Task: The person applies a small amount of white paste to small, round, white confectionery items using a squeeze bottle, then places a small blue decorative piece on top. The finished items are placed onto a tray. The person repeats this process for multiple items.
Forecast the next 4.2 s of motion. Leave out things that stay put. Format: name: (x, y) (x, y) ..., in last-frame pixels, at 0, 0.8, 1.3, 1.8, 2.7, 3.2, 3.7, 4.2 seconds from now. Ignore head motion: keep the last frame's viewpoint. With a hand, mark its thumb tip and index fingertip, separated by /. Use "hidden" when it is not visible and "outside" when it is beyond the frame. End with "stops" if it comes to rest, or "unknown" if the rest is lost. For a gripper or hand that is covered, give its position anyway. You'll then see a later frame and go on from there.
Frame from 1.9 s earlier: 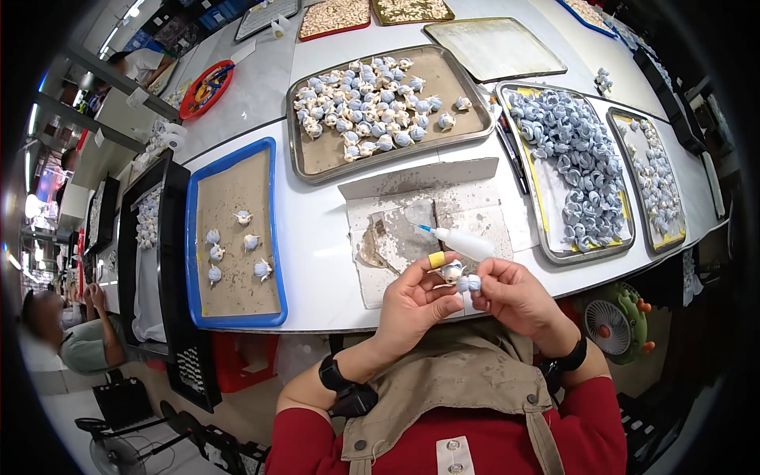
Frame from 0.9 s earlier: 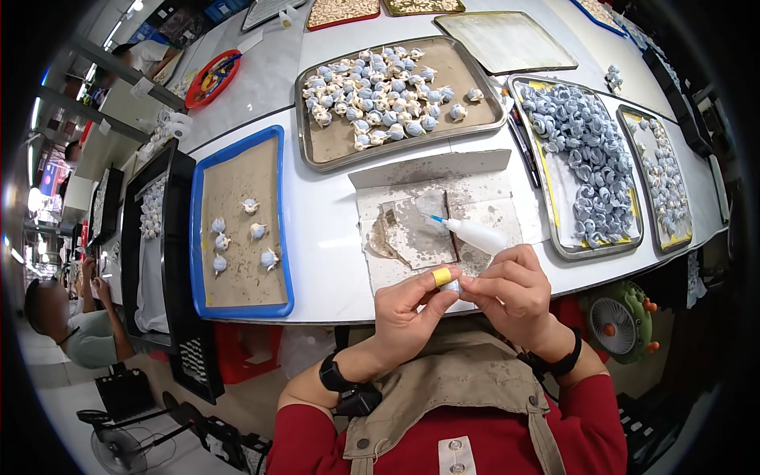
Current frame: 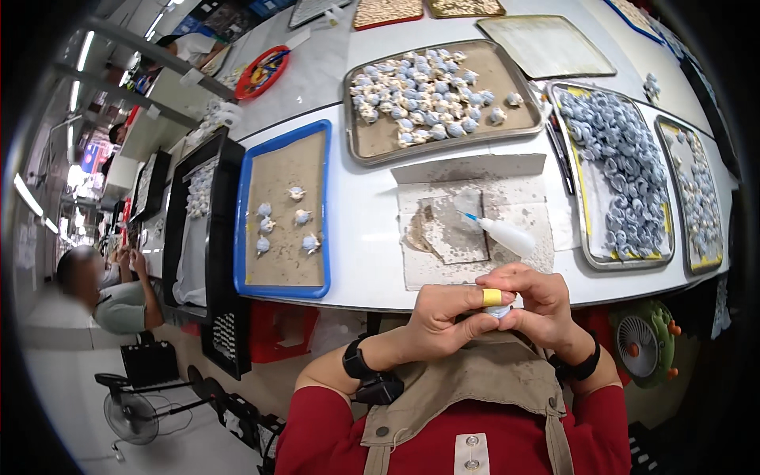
white squeeze bottle with blue nozzle: (508, 236) (507, 238) (511, 234) (531, 287) (521, 287) (518, 239) (516, 226) (516, 226)
small round white and blue figure: (496, 308) (357, 256) (296, 232) stops
small round white and blue figure: hidden hidden (415, 247) (460, 278) (455, 280) (442, 294) (473, 290) (481, 266)
left hand: (492, 322)/(502, 296) (403, 129)/(415, 121) (410, 249)/(412, 222) (464, 289)/(461, 265) (459, 290)/(453, 266) (433, 293)/(449, 272) (463, 297)/(476, 274) (483, 290)/(480, 245)
right hand: (493, 325)/(486, 283) (532, 244)/(528, 238) (509, 248)/(521, 222) (525, 292)/(544, 277) (515, 292)/(536, 279) (520, 240)/(531, 234) (591, 159)/(595, 161) (505, 274)/(499, 281)

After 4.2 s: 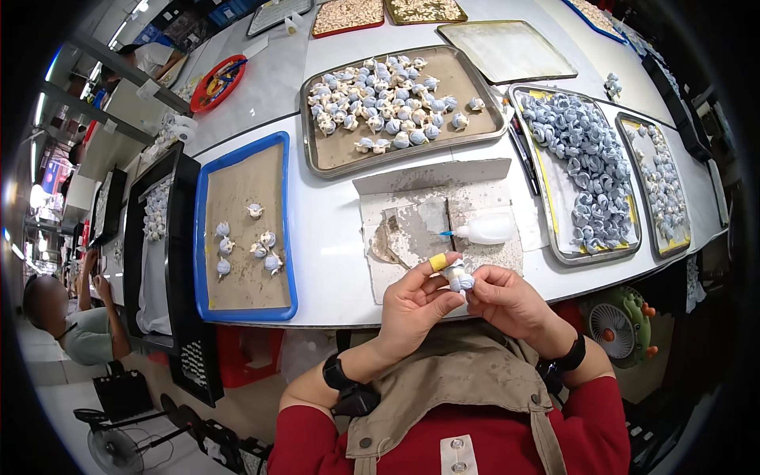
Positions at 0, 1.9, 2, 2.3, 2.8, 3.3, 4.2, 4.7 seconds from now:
white squeeze bottle with blue nozzle: (486, 230) (486, 230) (486, 230) (486, 230) (486, 230) (486, 235) (489, 300) (493, 293)
small round white and blue figure: (455, 274) (467, 324) (466, 326) (426, 313) (273, 207) stops
small pale blue cap piece: (465, 281) (465, 327) (465, 329) (427, 314) hidden hidden hidden hidden
small round white and blue figure: (363, 145) (363, 145) (363, 145) (363, 145) (376, 199) (391, 267) (426, 294) (425, 292)
left hand: (458, 297)/(450, 253) (464, 341)/(473, 315) (464, 342)/(473, 317) (426, 330)/(431, 302) (357, 147)/(364, 135) (398, 279)/(400, 250) (431, 307)/(428, 280) (428, 301)/(425, 277)
right hand: (478, 279)/(472, 287) (466, 337)/(460, 300) (466, 337)/(460, 301) (441, 333)/(430, 289) (487, 263)/(482, 256) (488, 248)/(494, 219) (481, 303)/(499, 290) (485, 296)/(504, 283)

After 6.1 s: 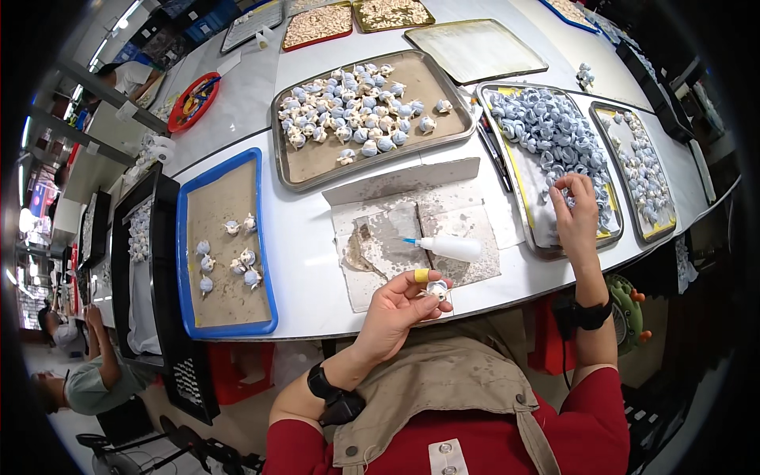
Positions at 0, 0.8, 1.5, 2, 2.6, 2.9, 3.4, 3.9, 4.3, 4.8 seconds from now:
white squeeze bottle with blue nozzle: (454, 247) (454, 247) (454, 247) (454, 247) (454, 247) (454, 247) (448, 248) (459, 244) (489, 292) (475, 295)
small round white and blue figure: (436, 291) (403, 283) (427, 294) (441, 314) (347, 319) (275, 259) (217, 202) stops
small pale blue cap piece: hidden (420, 285) (431, 298) (440, 317) (373, 312) hidden hidden hidden hidden hidden
small round white and blue figure: (346, 157) (346, 157) (346, 157) (346, 157) (346, 157) (346, 157) (337, 137) (400, 291) stops
left hand: (433, 298)/(437, 274) (422, 296)/(419, 261) (434, 310)/(436, 279) (442, 329)/(447, 301) (368, 318)/(363, 287) (243, 235)/(233, 231) (336, 154)/(338, 143) (401, 299)/(402, 275) (415, 303)/(411, 276) (413, 305)/(408, 278)
right hand: (556, 189)/(560, 183) (436, 298)/(437, 277) (445, 306)/(442, 279) (440, 332)/(423, 289) (409, 327)/(392, 269) (466, 256)/(461, 238) (463, 250)/(469, 219) (457, 260)/(468, 236) (480, 302)/(497, 281) (469, 301)/(486, 286)

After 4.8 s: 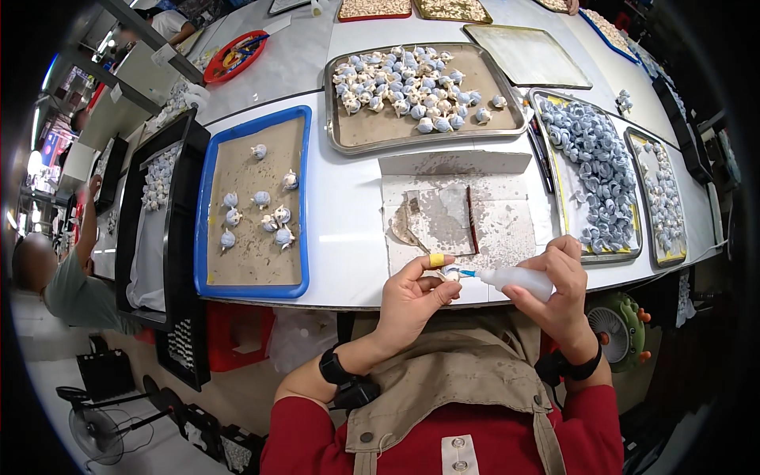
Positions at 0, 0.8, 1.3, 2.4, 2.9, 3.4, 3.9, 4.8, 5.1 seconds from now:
white squeeze bottle with blue nozzle: (519, 281) (515, 246) (503, 222) stops
small round white and blue figure: (449, 273) (445, 262) (461, 267) (467, 265) (483, 279) (502, 300) (487, 286) (457, 258) (462, 266)
small pale blue cap piece: hidden hidden hidden (466, 270) (478, 283) (493, 305) (479, 288) (453, 258) (458, 265)
left hand: (455, 285)/(451, 258) (444, 273)/(444, 253) (451, 276)/(458, 254) (465, 277)/(466, 248) (475, 293)/(481, 263) (494, 318)/(503, 291) (431, 286)/(436, 260) (449, 283)/(427, 200) (455, 296)/(424, 205)
right hand: (510, 287)/(529, 274) (510, 251)/(523, 240) (581, 203)/(578, 187) (476, 284)/(480, 267) (486, 293)/(492, 260) (492, 319)/(482, 275) (469, 303)/(457, 265) (462, 271)/(468, 246) (464, 273)/(470, 256)

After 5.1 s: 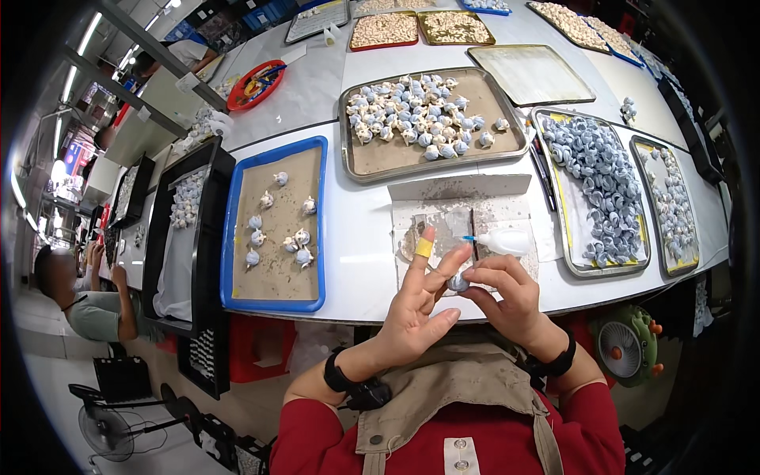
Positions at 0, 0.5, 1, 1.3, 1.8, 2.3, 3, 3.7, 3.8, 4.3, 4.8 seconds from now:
left hand: (454, 310)/(426, 228) (460, 292)/(439, 234) (459, 288)/(445, 237) (458, 282)/(444, 235) (453, 275)/(445, 236) (454, 275)/(444, 236) (455, 286)/(444, 244) (454, 285)/(448, 248) (454, 284)/(447, 248) (461, 295)/(462, 269) (445, 287)/(443, 260)
right hand: (466, 290)/(469, 274) (470, 285)/(474, 273) (471, 289)/(475, 259) (472, 287)/(479, 268) (473, 284)/(477, 272) (474, 284)/(478, 270) (470, 287)/(472, 259) (473, 292)/(471, 273) (474, 289)/(471, 270) (477, 282)/(474, 278) (540, 215)/(538, 210)

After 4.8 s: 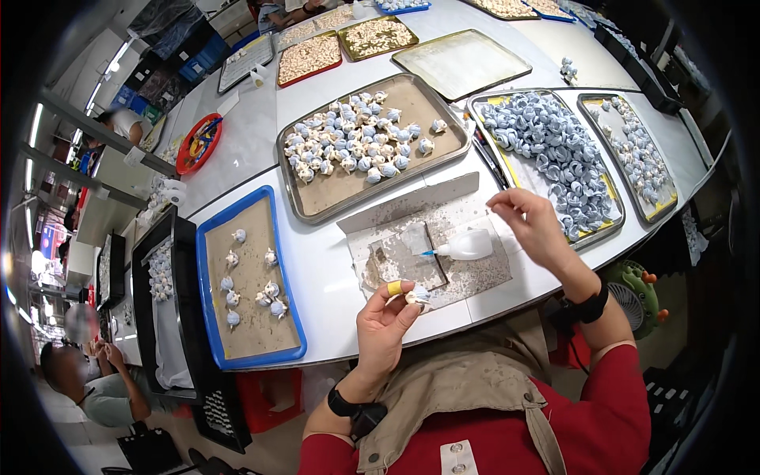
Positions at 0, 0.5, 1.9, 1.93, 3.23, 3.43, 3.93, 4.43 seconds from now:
small round white and blue figure: (417, 296) (395, 287) (421, 303) stops
small pale blue cap piece: (420, 293) (397, 285) (419, 309) stops
thin black-handled tool: (490, 163) (484, 164) (457, 299) (457, 298) (449, 311) stops
left hand: (416, 308)/(408, 282) (396, 300)/(384, 280) (406, 301)/(422, 284) (406, 301)/(422, 284) (415, 306)/(425, 287) stops
right hand: (497, 209)/(494, 205) (492, 179)/(495, 170) (464, 310)/(452, 287) (463, 309)/(451, 287) (462, 323)/(436, 293) stops

